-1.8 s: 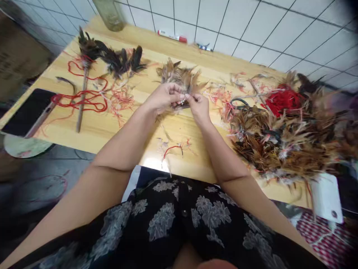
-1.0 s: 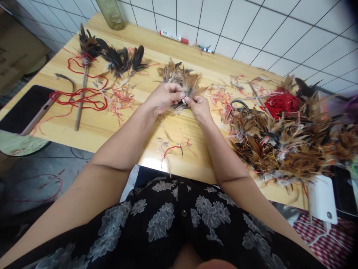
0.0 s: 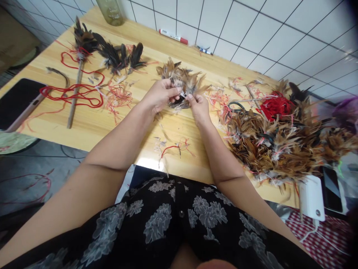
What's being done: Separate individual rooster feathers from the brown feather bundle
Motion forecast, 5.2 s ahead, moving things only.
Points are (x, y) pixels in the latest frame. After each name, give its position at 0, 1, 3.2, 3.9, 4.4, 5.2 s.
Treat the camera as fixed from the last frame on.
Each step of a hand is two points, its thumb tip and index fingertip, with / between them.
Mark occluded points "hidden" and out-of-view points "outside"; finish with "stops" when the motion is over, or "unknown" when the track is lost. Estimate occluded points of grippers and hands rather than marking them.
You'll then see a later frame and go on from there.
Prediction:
left hand: (187, 91)/(176, 89) (183, 86)/(180, 89) (184, 92)/(177, 93) (190, 97)/(179, 96) (190, 97)/(179, 95) (190, 96)/(183, 96)

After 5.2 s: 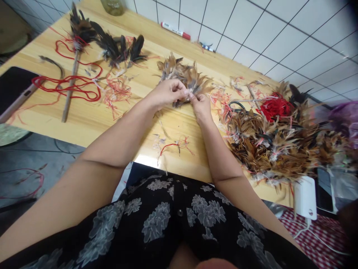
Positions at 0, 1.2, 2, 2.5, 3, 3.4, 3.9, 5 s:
small brown feather bundle: (195, 84) (193, 86) (193, 85) (191, 88) (187, 81) (184, 78) (184, 78) (191, 82)
left hand: (191, 94)/(184, 93) (179, 94)/(181, 97) (187, 95)/(185, 98) (187, 100)/(182, 100) (187, 85)/(177, 88) (181, 78)/(175, 84) (190, 78)/(179, 85) (190, 96)/(183, 93)

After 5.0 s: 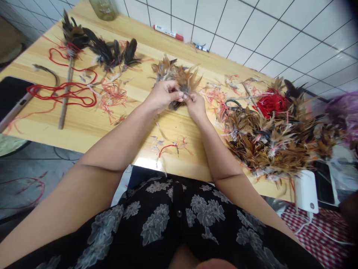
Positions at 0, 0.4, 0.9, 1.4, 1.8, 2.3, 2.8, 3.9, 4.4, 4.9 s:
small brown feather bundle: (186, 82) (187, 82) (182, 83) (182, 88) (179, 82) (186, 80) (196, 76) (204, 79) stops
left hand: (186, 96)/(178, 94) (184, 95)/(176, 89) (188, 94)/(177, 96) (184, 104)/(179, 103) (186, 94)/(176, 95) (189, 97)/(183, 88) (187, 86)/(181, 83) (185, 104)/(178, 100) (179, 87)/(176, 87) (172, 80)/(168, 78)
right hand: (178, 93)/(180, 102) (177, 91)/(178, 100) (165, 92)/(179, 104) (168, 105)/(178, 111) (164, 95)/(178, 104) (171, 93)/(180, 98) (184, 80)/(189, 94) (192, 81)/(191, 94) (192, 79)/(191, 93) (191, 79)/(188, 92)

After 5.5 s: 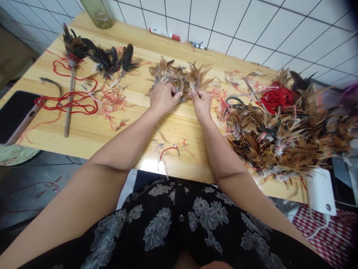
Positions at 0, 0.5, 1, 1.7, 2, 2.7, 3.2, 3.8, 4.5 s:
small brown feather bundle: (197, 78) (194, 79) (194, 80) (191, 80) (199, 76) (198, 78) (194, 80) (189, 82) (188, 83)
left hand: (178, 95)/(175, 95) (178, 94)/(173, 94) (179, 81)/(171, 85) (178, 85)/(176, 86) (176, 103)/(173, 99) (178, 89)/(175, 88) (181, 90)/(177, 90) (190, 94)/(178, 90) (188, 95)/(179, 92)
right hand: (187, 86)/(186, 96) (184, 85)/(185, 97) (183, 85)/(185, 96) (179, 84)/(183, 97) (188, 80)/(188, 94) (188, 85)/(187, 97) (185, 90)/(187, 98) (182, 91)/(188, 101) (175, 88)/(186, 102)

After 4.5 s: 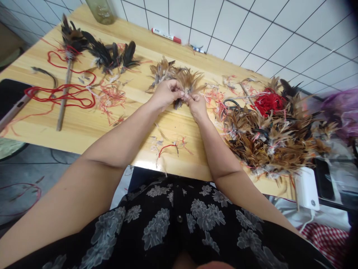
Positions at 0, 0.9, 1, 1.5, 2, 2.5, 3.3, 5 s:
small brown feather bundle: (188, 83) (187, 83) (181, 80) (182, 83) (181, 82) (180, 79) (179, 79) (180, 82)
left hand: (187, 95)/(179, 92) (185, 97)/(182, 93) (185, 93)/(182, 90) (186, 97)/(181, 92) (193, 95)/(182, 92) (189, 86)/(182, 92) (188, 85)/(182, 88) (190, 97)/(176, 97)

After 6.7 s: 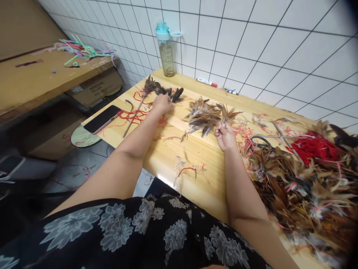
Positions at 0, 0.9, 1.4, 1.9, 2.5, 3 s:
small brown feather bundle: (225, 117) (225, 116) (223, 116) (223, 116) (214, 107) (212, 111)
right hand: (217, 123)/(220, 128) (215, 123)/(220, 128) (216, 124)/(220, 128) (215, 122)/(219, 128) (206, 116)/(211, 125) (208, 114)/(210, 122)

